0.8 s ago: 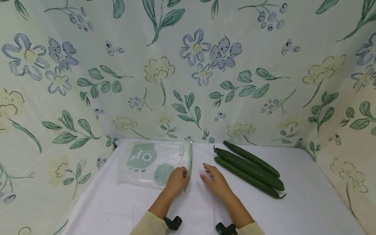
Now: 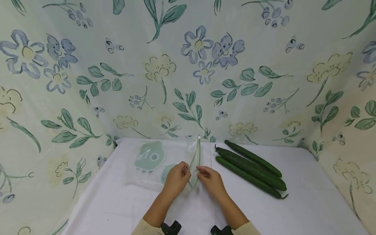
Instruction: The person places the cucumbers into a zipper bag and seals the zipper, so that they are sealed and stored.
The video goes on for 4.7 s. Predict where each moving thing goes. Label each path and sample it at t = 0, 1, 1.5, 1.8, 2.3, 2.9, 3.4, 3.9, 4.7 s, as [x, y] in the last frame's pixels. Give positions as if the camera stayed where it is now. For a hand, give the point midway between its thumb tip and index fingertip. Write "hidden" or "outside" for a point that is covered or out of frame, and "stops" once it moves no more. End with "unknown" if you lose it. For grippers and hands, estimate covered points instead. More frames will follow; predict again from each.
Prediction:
clear zipper bag with green print: [163, 164] [167, 165] [170, 164] [171, 165] [167, 162] [161, 160] [160, 160] stops
left hand: [192, 173] [178, 159] [176, 160] [180, 165] [176, 159] [169, 157] stops
right hand: [200, 171] [204, 170] [201, 168] [202, 172] [204, 165] [215, 161] [229, 161] [241, 162] [257, 166]

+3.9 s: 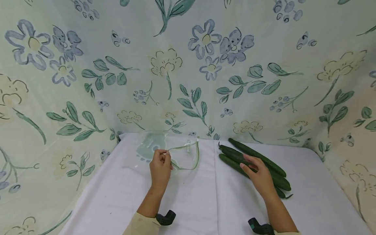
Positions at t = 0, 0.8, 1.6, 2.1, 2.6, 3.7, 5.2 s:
dark green cucumber: [258, 169] [258, 169] [255, 166] [254, 166] [254, 161] [230, 168] [207, 167]
left hand: [171, 152] [170, 153] [170, 153] [170, 153] [172, 153] [176, 155] [183, 157]
right hand: [246, 160] [262, 165] [267, 172] [266, 172] [268, 168] [247, 173] [224, 171]

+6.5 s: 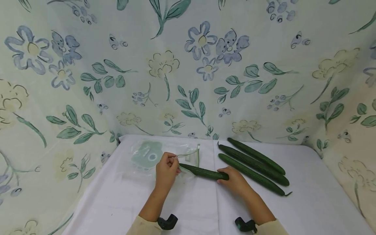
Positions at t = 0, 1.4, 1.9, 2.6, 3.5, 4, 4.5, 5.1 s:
clear zipper bag with green print: [160, 161] [163, 164] [164, 164] [169, 163] [166, 163] stops
dark green cucumber: [202, 172] [190, 166] [188, 162] [184, 157] [175, 158] [171, 158] stops
left hand: [180, 158] [186, 169] [190, 171] [192, 171] [192, 173] [192, 172] [192, 172] [189, 170]
right hand: [220, 177] [209, 169] [208, 167] [204, 164] [203, 163] [201, 164] [203, 164] [211, 163]

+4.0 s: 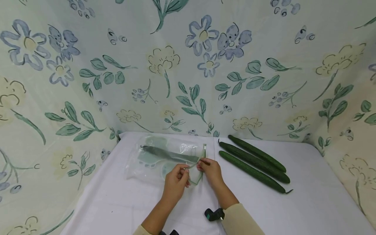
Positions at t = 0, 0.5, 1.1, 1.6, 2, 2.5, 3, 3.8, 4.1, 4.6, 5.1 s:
left hand: [193, 170] [192, 169] [190, 168] [186, 167] stops
right hand: [202, 161] [204, 161] [212, 160] [219, 159] [227, 159] [240, 160] [256, 162] [269, 168] [268, 172] [266, 176] [266, 176]

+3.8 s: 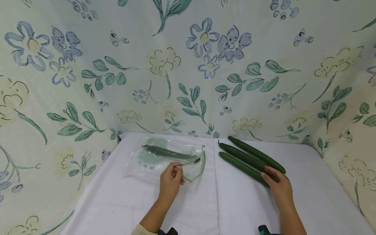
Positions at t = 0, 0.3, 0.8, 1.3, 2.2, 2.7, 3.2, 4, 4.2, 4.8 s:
dark green cucumber: [251, 172] [251, 172] [251, 172] [251, 172] [248, 166] [241, 168] [235, 172] [221, 172] [218, 172] [208, 171]
right hand: [269, 169] [268, 173] [266, 177] [266, 177] [265, 172] [258, 173] [252, 176] [238, 175] [235, 175] [226, 174]

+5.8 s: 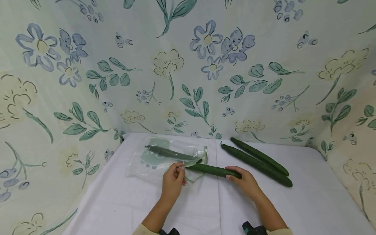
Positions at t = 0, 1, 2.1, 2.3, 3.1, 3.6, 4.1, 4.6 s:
dark green cucumber: [210, 170] [198, 166] [185, 164] [184, 163] [176, 161] [171, 159] stops
right hand: [229, 172] [221, 169] [216, 169] [214, 169] [206, 167] [202, 167] [200, 170] [205, 168]

